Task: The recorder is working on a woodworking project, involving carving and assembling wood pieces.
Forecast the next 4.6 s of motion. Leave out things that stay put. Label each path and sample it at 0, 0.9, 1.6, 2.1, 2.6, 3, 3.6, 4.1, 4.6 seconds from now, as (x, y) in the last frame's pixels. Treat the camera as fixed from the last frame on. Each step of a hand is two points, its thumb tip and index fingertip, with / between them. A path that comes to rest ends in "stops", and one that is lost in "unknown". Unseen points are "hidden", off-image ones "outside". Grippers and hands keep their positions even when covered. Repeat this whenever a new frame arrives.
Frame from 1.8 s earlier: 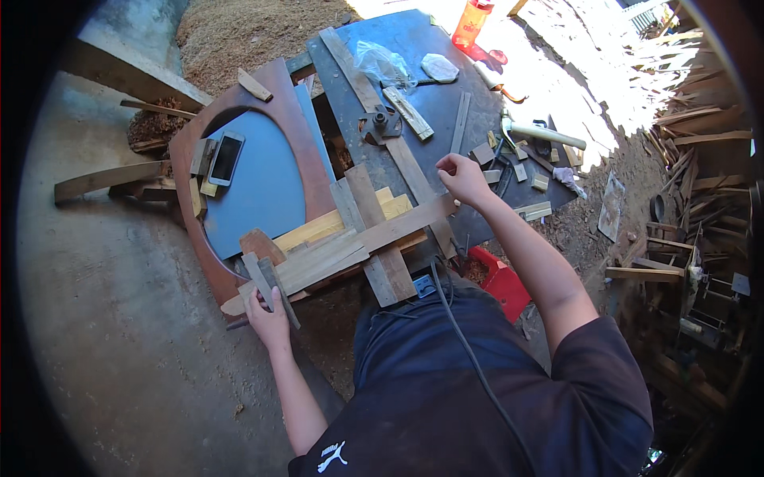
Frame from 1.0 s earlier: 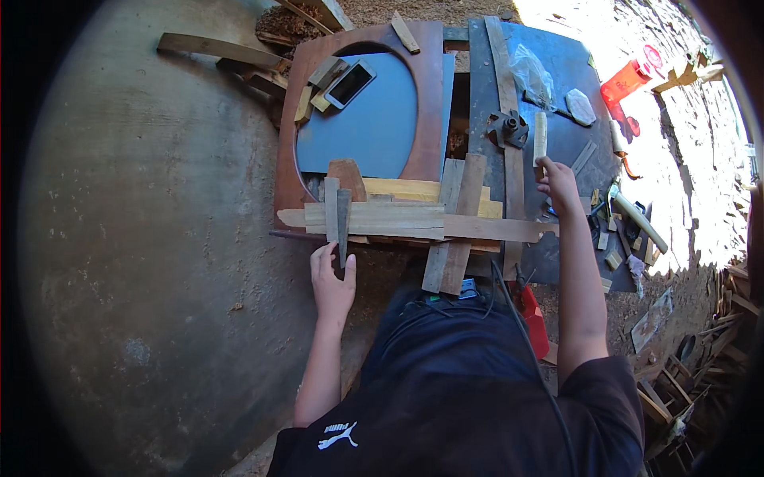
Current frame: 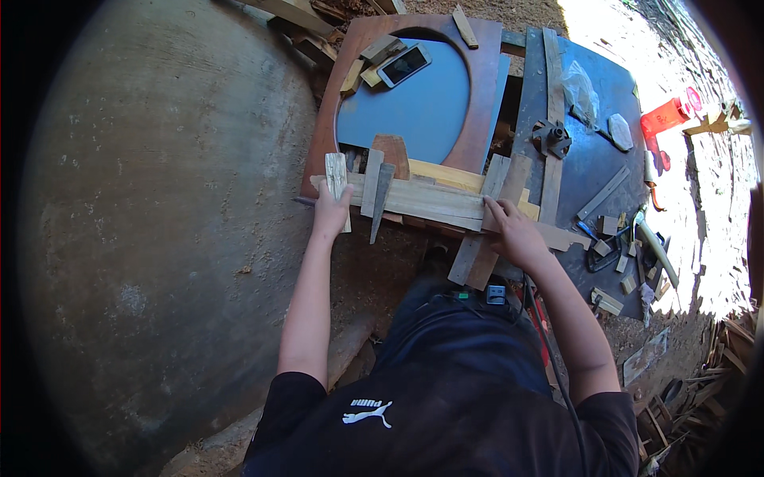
pale weathered wood strip: (338, 191) (353, 183) (358, 186) stops
small black C-clamp: hidden (592, 305) (592, 305) (592, 305) (592, 305) (574, 301) (566, 310) (564, 316) (578, 320)
left hand: (347, 190)/(335, 180) (362, 202)/(346, 181) (443, 249)/(450, 214) (441, 243)/(448, 212) (442, 243)/(448, 213) (438, 243)/(448, 212) (440, 251)/(445, 217) (447, 235)/(443, 219) (462, 224)/(450, 208)
right hand: (496, 247)/(489, 197) (539, 228)/(550, 202) (600, 308)/(604, 290) (607, 302)/(610, 285) (613, 300)/(627, 294) (585, 291)/(576, 282) (578, 272)/(565, 264) (580, 284)/(567, 275) (576, 295)/(564, 283)

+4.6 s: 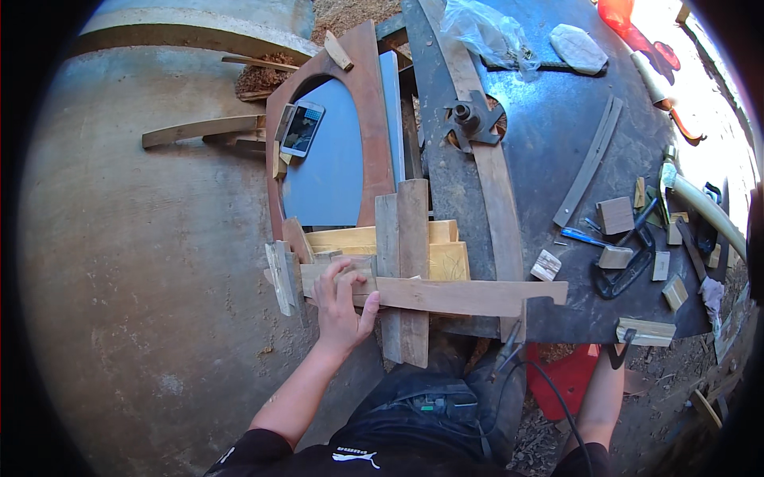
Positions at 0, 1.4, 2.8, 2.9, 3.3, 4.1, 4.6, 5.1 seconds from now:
small black C-clamp: (621, 351) (631, 366) (584, 374) (578, 371) (578, 374) (595, 358) (598, 341) (595, 326)
left hand: (377, 294)/(358, 279) (382, 282)/(368, 246) (351, 278)/(339, 235) (351, 277)/(339, 235) (350, 282)/(340, 241) (396, 292)/(380, 255) (404, 287)/(392, 252) (423, 279)/(405, 242)
right hand: (623, 307)/(605, 295) (637, 368)/(626, 351) (602, 322)/(598, 301) (600, 324)/(596, 304) (583, 302)/(576, 282) (598, 312)/(582, 293) (621, 331)/(613, 318) (652, 339)/(658, 299)

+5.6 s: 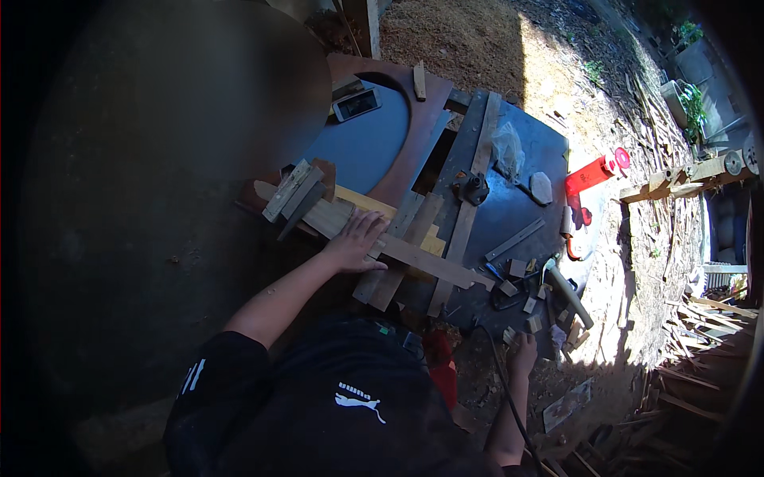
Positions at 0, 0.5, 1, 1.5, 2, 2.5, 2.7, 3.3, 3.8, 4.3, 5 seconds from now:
thick yellowish wood strip: (511, 337) (506, 314) (433, 283) (439, 267) (396, 255) stops
dark brown square wood block: (517, 268) (517, 268) (517, 268) (517, 268) (517, 268) (517, 268) (516, 267) (516, 259) (375, 235) (378, 241) (378, 241)
left hand: (385, 266)/(387, 220) (387, 267)/(395, 222) (393, 275)/(412, 237) (401, 275)/(416, 239) (381, 263)/(397, 232) (381, 257)/(393, 225) (384, 259)/(392, 225) (393, 255)/(395, 226) (366, 237)/(367, 223) (364, 254)/(362, 229) (358, 262)/(354, 237)
right hand: (513, 346)/(518, 335) (502, 333)/(514, 312) (444, 298)/(446, 276) (443, 286)/(454, 265) (395, 256)/(424, 232) (430, 270)/(441, 254) (498, 271)/(505, 264) (505, 264)/(522, 258) (378, 256)/(381, 236) (455, 242)/(473, 237) (460, 242)/(471, 246)

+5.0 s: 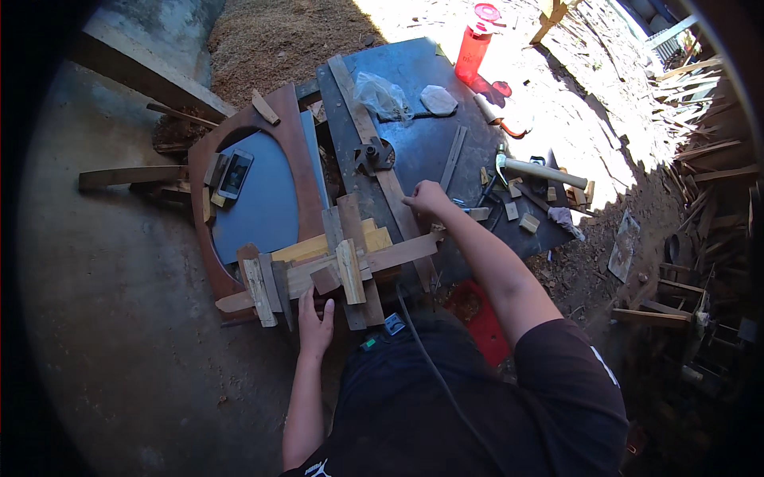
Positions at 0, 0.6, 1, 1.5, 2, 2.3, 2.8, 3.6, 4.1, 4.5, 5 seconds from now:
long thin gray wood slat: (452, 160) (447, 159) (326, 249) (296, 282) (317, 268) (314, 273) (307, 276) stops
small yellowish striped wood block: (529, 223) (529, 223) (529, 223) (529, 223) (529, 223) (529, 223) (529, 223) (515, 213) hidden hidden hidden
small flat whitish wood block: (511, 211) (511, 211) (511, 211) (511, 211) (511, 211) (511, 211) (511, 211) (507, 206) (515, 200) (522, 196) (556, 184)
left hand: (332, 301)/(313, 283) (335, 295)/(318, 281) (324, 284)/(312, 272) (304, 285)/(308, 282) (315, 287)/(310, 275) (312, 282)/(308, 273) (300, 284)/(294, 276) (303, 295)/(295, 283) stops
right hand: (406, 206)/(420, 199) (438, 169)/(442, 173) (348, 271)/(336, 239) (365, 319)/(345, 291) (377, 296)/(367, 280) (398, 272)/(393, 260) (469, 218)/(469, 211) (501, 214)/(511, 196) (474, 219)/(464, 207) (513, 201)/(520, 190) (548, 188)/(557, 184)

